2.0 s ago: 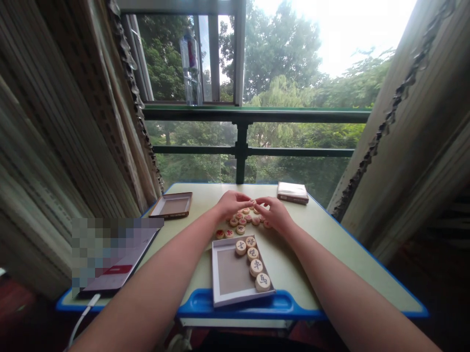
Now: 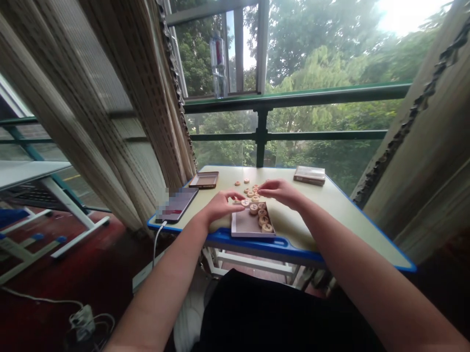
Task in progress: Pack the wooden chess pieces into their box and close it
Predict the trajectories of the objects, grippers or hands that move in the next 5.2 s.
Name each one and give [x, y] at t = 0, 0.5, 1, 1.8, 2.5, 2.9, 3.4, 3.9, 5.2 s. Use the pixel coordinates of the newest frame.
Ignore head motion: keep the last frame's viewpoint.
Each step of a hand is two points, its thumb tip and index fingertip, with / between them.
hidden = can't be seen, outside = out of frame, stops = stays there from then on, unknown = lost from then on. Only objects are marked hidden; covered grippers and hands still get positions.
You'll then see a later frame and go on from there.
round wooden chess piece with black character: [245, 202] [245, 213] [247, 216] [251, 217] [254, 218] stops
left hand: [245, 208]/[246, 200] [244, 219]/[244, 213] [248, 220]/[246, 215] [248, 219]/[246, 216] [252, 220]/[247, 215] [254, 220]/[252, 210] [257, 217]/[255, 206] [258, 208]/[255, 205] [256, 210]/[258, 204]
right hand: [257, 193]/[256, 193] [259, 189]/[260, 192] [260, 192]/[260, 195] [260, 192]/[262, 196] [260, 193]/[261, 197] [261, 195]/[261, 198] [259, 200]/[259, 204] stops

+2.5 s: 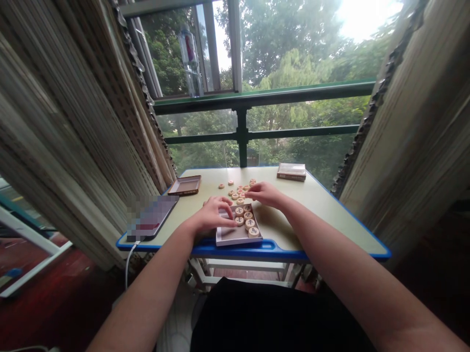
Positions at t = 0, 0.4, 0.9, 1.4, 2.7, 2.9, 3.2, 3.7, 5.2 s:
left hand: [237, 225]/[233, 219] [239, 224]/[237, 213] [242, 220]/[240, 209] [243, 211]/[239, 208] [241, 213]/[242, 206] [242, 222]/[243, 204] [242, 221]/[243, 206] [229, 199]/[233, 197] [238, 194]/[239, 194]
right hand: [244, 194]/[246, 198] [245, 197]/[246, 199] [243, 202]/[244, 205] [243, 203]/[244, 205] [243, 202]/[245, 205] [244, 202]/[245, 205] [243, 203]/[245, 205] [257, 192]/[253, 192] [257, 187]/[254, 186]

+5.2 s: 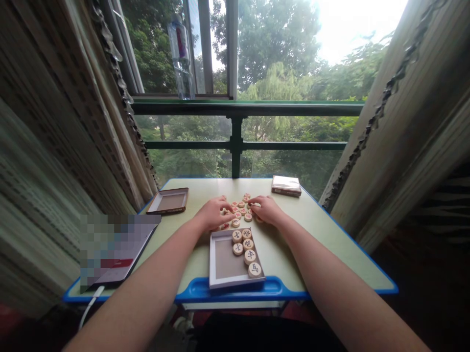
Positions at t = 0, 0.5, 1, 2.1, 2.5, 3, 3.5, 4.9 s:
left hand: [233, 215]/[233, 213] [225, 212]/[231, 211] [233, 218]/[233, 217] [200, 203]/[210, 193] [208, 207]/[219, 203] [225, 212]/[228, 211] [232, 209]/[231, 205] [234, 222]/[234, 214]
right hand: [252, 205]/[248, 203] [257, 204]/[254, 204] [267, 208]/[264, 208] [257, 206]/[255, 206] [257, 208]/[255, 207] [256, 211]/[255, 208] [249, 206]/[253, 205] [237, 220]/[234, 215]

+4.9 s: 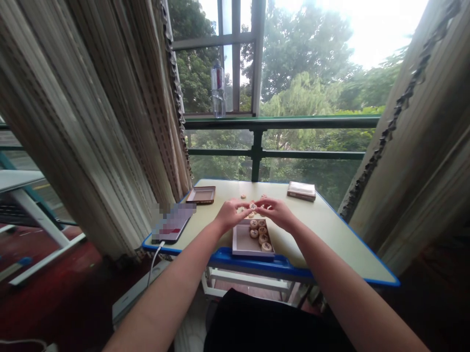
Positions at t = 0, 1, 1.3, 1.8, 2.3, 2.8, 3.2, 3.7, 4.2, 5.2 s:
round wooden chess piece with black character: [253, 206] [253, 226] [252, 226] [252, 230] stops
left hand: [253, 211]/[253, 206] [253, 231]/[251, 226] [252, 230]/[250, 226] [253, 234]/[250, 229] [254, 233]/[251, 228] [248, 207]/[246, 208] [249, 197]/[249, 196] [249, 203]/[249, 204] [249, 202]/[249, 204] [254, 205]/[253, 204]
right hand: [255, 209]/[253, 206] [256, 230]/[255, 226] [256, 229]/[255, 225] [257, 226]/[255, 229] [256, 225]/[256, 231] [257, 208]/[253, 210] [259, 199]/[257, 198] [256, 205]/[258, 206] stops

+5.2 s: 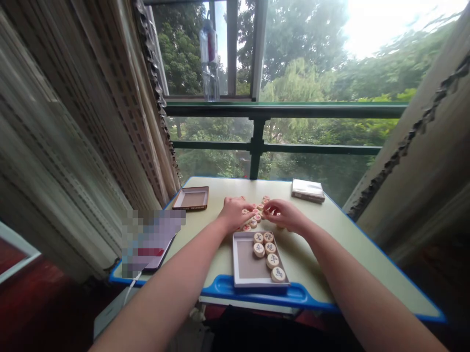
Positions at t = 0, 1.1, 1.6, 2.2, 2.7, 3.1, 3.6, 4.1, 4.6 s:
round wooden chess piece with black character: hidden hidden [256, 209] [254, 207] [256, 207] [255, 207] [254, 217] [249, 250] [249, 260]
left hand: [256, 213]/[255, 211] [243, 209]/[249, 209] [257, 213]/[255, 206] [257, 213]/[252, 206] [259, 213]/[255, 206] [258, 213]/[255, 205] [256, 223]/[252, 214] [252, 263]/[249, 248] [252, 272]/[250, 255]
right hand: [264, 215]/[263, 213] [255, 225]/[253, 219] [258, 212]/[257, 208] [257, 211]/[255, 205] [258, 211]/[256, 207] [259, 212]/[257, 207] [256, 221]/[254, 215] [274, 237]/[269, 236] [263, 247]/[258, 244]

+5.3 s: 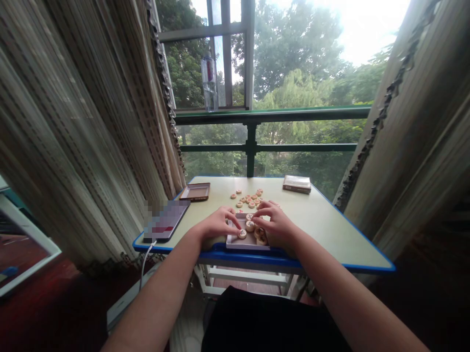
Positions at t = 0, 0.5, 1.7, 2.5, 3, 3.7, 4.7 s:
left hand: [244, 234]/[242, 230] [244, 233]/[242, 230] [247, 226]/[243, 225] [243, 204]/[239, 205] [241, 204]/[241, 201] [243, 197]/[243, 191] [243, 198]/[244, 191]
right hand: [252, 218]/[251, 221] [253, 216]/[253, 219] [255, 213]/[254, 215] [252, 196]/[248, 198] [244, 199]/[242, 199] [244, 195]/[244, 193] [245, 194]/[245, 193]

